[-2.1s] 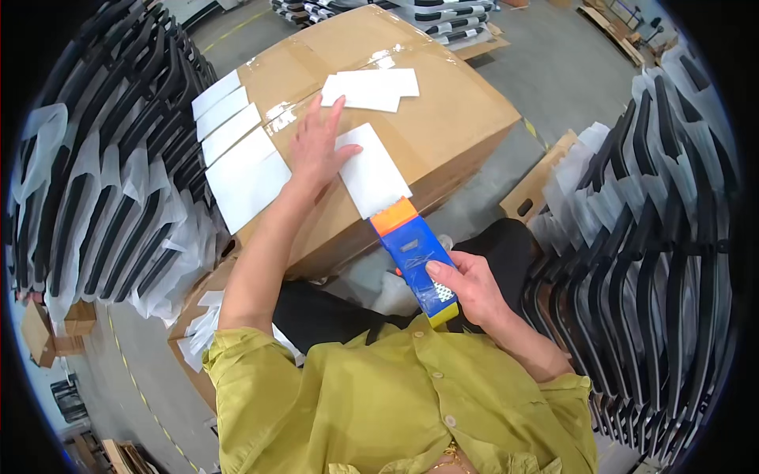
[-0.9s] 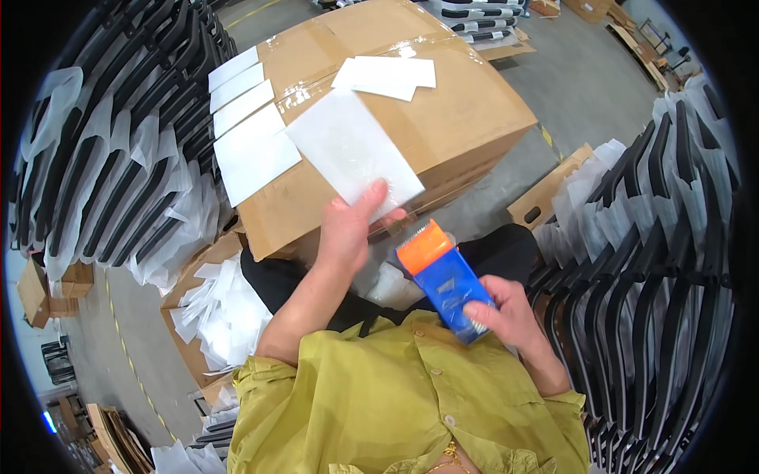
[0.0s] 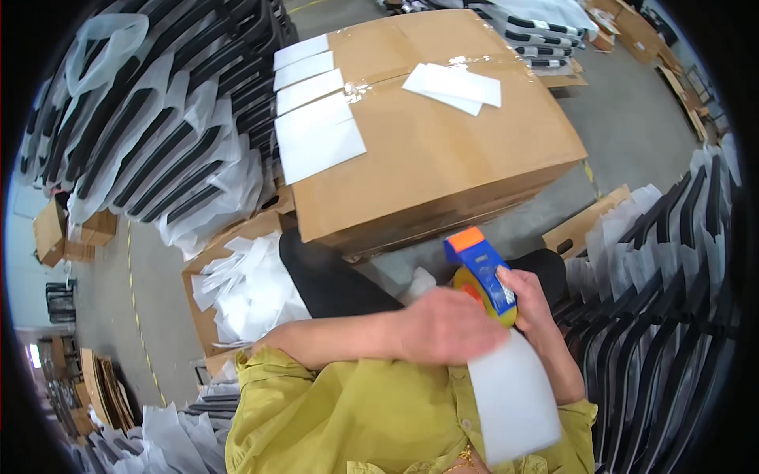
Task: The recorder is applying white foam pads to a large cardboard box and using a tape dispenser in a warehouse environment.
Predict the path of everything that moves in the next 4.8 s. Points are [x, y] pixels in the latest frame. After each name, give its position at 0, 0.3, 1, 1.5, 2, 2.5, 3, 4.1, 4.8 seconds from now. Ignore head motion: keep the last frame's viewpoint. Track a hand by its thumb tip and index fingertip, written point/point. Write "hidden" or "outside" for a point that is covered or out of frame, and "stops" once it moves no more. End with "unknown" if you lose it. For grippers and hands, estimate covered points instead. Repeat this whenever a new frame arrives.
blue and orange tape dispenser: [482, 275] [487, 278] [480, 282] [495, 284] [525, 279] [504, 292] [510, 291] [498, 281] [494, 261]
white foam pad: [514, 395] [334, 187] stops
white foam pad: [461, 84] [461, 84] [461, 84] [460, 92] [449, 156] [431, 163] [434, 157] [435, 156] [432, 167]
left hand: [477, 340]/[494, 335] [313, 228]/[301, 190] [329, 208]/[306, 186] [476, 107]/[464, 91] [426, 171]/[453, 155] [473, 227]/[478, 221] [460, 209]/[453, 178] [459, 193]/[456, 203] [416, 142]/[408, 123]
right hand: [501, 270]/[488, 282] [506, 272]/[493, 280] [497, 281]/[484, 284] [507, 294]/[499, 299] [541, 300]/[532, 299] [523, 327]/[518, 311] [525, 327]/[520, 307] [516, 319]/[517, 304] [513, 274]/[505, 277]

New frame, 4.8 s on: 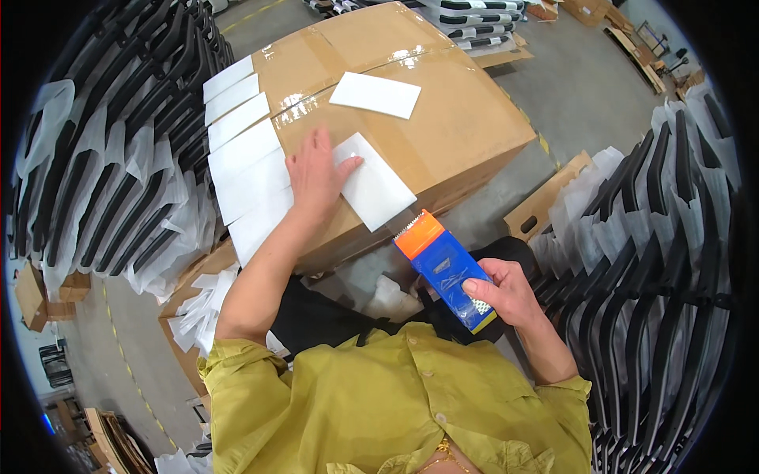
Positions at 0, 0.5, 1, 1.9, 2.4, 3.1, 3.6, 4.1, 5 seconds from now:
blue and orange tape dispenser: [446, 271] [450, 284] [463, 307] [476, 264] [469, 249] [470, 245] [479, 259] [473, 264] [448, 266]
white foam pad: [371, 181] [371, 191] [384, 173] [276, 32] [259, 60] stops
white foam pad: [375, 95] [375, 95] [375, 95] [375, 95] [375, 95] [375, 95] [395, 110] [392, 161] [388, 160]
left hand: [352, 158]/[341, 139] [382, 224]/[398, 243] [408, 201]/[408, 197] [270, 56]/[264, 39] [258, 78]/[252, 68] [251, 69]/[251, 61] [399, 122]/[390, 102] [381, 182]/[370, 167] [416, 187]/[423, 218]
right hand: [466, 283]/[461, 284] [471, 298]/[464, 294] [478, 345]/[482, 333] [498, 269]/[488, 277] [486, 251]/[481, 260] [487, 250]/[482, 262] [495, 269]/[486, 275] [495, 290]/[484, 286] [475, 301]/[468, 286]

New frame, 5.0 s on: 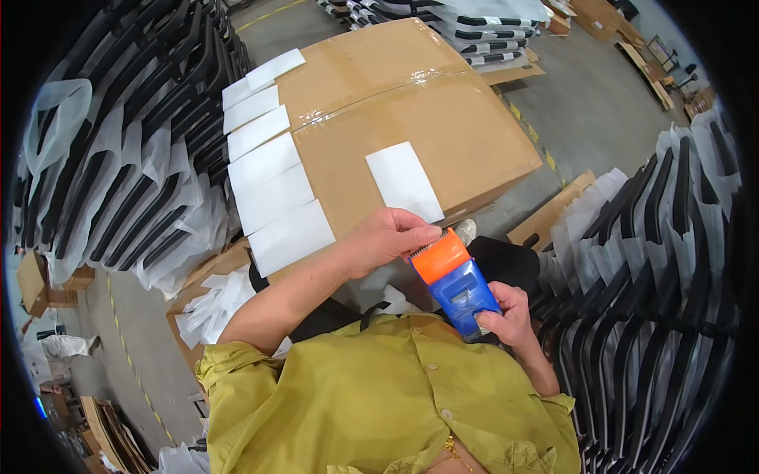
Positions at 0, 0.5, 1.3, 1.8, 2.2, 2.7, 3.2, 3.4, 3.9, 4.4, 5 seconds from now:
blue and orange tape dispenser: [455, 286] [457, 276] [450, 276] [456, 291] [468, 293] [482, 285] [468, 279] [465, 277] [467, 281] [449, 275] [446, 272]
white foam pad: [404, 185] [404, 185] [412, 190] [420, 201] [408, 160] [407, 152] [283, 86] [287, 91] [290, 96] [283, 91] [283, 91]
bunch of white foam pads: hidden hidden hidden hidden hidden hidden hidden hidden hidden [245, 315] [277, 319]
left hand: [431, 214]/[436, 242] [419, 196]/[417, 201] [398, 144]/[389, 129] [428, 218]/[434, 224] [429, 199]/[429, 203] [340, 177]/[346, 142] [275, 104]/[266, 90] [283, 108]/[273, 98] [291, 106]/[281, 104] [250, 313]/[232, 319] [272, 316]/[253, 322]
right hand: [478, 319]/[473, 304] [474, 307]/[469, 297] [468, 285]/[458, 290] [476, 310]/[469, 306] [485, 314]/[475, 309] [498, 280]/[489, 289] [483, 280]/[478, 291] [479, 278]/[475, 288] [480, 284]/[477, 293] [460, 271]/[460, 280] [452, 267]/[455, 276]

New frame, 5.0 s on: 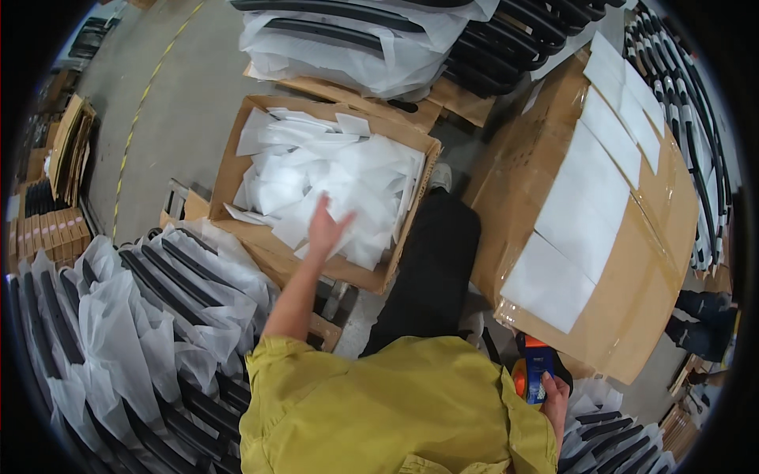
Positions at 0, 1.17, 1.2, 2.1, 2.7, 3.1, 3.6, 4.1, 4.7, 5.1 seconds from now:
blue and orange tape dispenser: [536, 370] [526, 382] [526, 382] [519, 373] [524, 369] [526, 367] [535, 381] [535, 386] [538, 393] [543, 409]
bunch of white foam pads: [353, 219] [369, 232] [369, 231] [323, 194] [289, 201] [623, 176] [670, 222] [679, 230] stops
white foam pad: hidden hidden hidden hidden hidden hidden hidden [635, 311] [625, 268] [634, 321]
left hand: [352, 214]/[323, 194] [381, 244]/[368, 215] [380, 246]/[365, 214] [305, 216]/[293, 199] [263, 222]/[254, 203] [570, 167]/[534, 100] [670, 213]/[662, 198] [635, 277]/[638, 252] [614, 242]/[626, 211] [628, 285]/[628, 259]
right hand: [547, 376]/[536, 377] [534, 380]/[528, 385] [534, 381]/[527, 386] [523, 384]/[515, 383] [527, 380]/[520, 378] [529, 379]/[519, 376] [535, 392]/[525, 389] [534, 398]/[527, 395] [536, 407]/[530, 400] [536, 428]/[533, 417]

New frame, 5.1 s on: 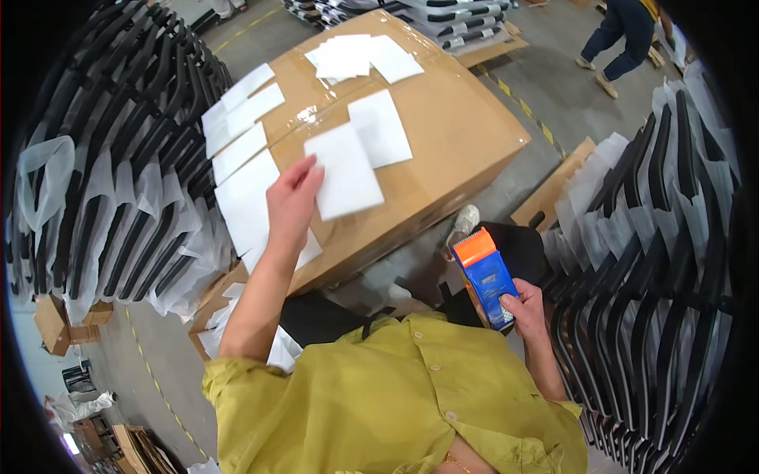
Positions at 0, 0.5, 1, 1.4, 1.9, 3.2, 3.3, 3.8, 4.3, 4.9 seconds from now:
blue and orange tape dispenser: [486, 278] [476, 286] [459, 304] [446, 302] [431, 291] [426, 279] [426, 292] [413, 279] [432, 286] [454, 293]
white foam pad: [344, 171] [371, 193] [360, 198] [360, 198] [360, 198] [360, 198] [360, 198] [382, 184] [388, 187] [399, 179]
left hand: [321, 170]/[315, 160] [363, 205]/[342, 186] [422, 267]/[424, 266] [407, 251]/[410, 258] [397, 233]/[393, 241] [393, 200]/[385, 203] [374, 164]/[366, 167] [381, 149]/[372, 147] [344, 179]/[351, 189] [419, 209]/[423, 209]
right hand: [503, 297]/[495, 291] [494, 316]/[488, 302] [479, 336]/[476, 313] [470, 336]/[467, 317] [456, 322]/[451, 307] [442, 316]/[438, 301] [441, 323]/[438, 311] [428, 297]/[421, 295] [447, 297]/[440, 302] [469, 320]/[465, 313]

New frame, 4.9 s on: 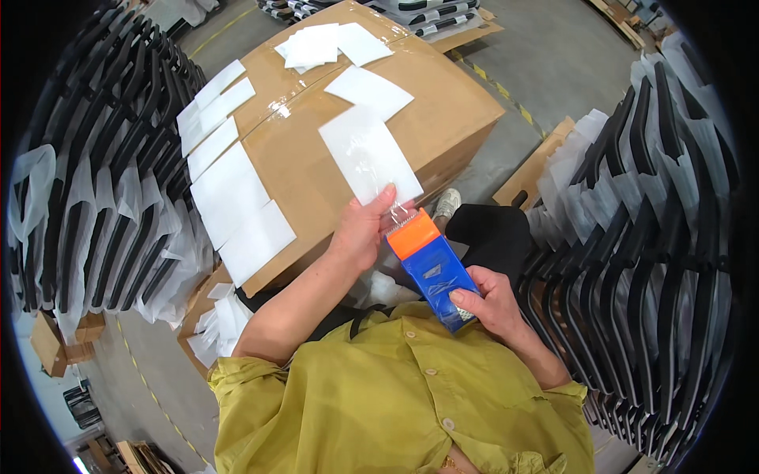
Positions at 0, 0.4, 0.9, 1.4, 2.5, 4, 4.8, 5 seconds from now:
blue and orange tape dispenser: [434, 269] [441, 275] [445, 258] [443, 252] [449, 251] [440, 273] [450, 276] [448, 279]
white foam pad: [370, 158] [395, 136] [449, 176] [245, 114] [238, 123] [237, 117] stops
left hand: [392, 185]/[397, 186] [402, 211]/[408, 200] [362, 197]/[366, 164] [242, 136]/[231, 122] [232, 138]/[219, 123] [397, 218]/[403, 228] [359, 182]/[371, 195] [390, 221]/[396, 233]
right hand: [452, 297]/[448, 291] [461, 289]/[449, 284] [456, 255]/[448, 259] [459, 244]/[447, 255] [462, 246]/[452, 257] [471, 303]/[464, 284] [481, 302]/[474, 286] [481, 306]/[473, 288]

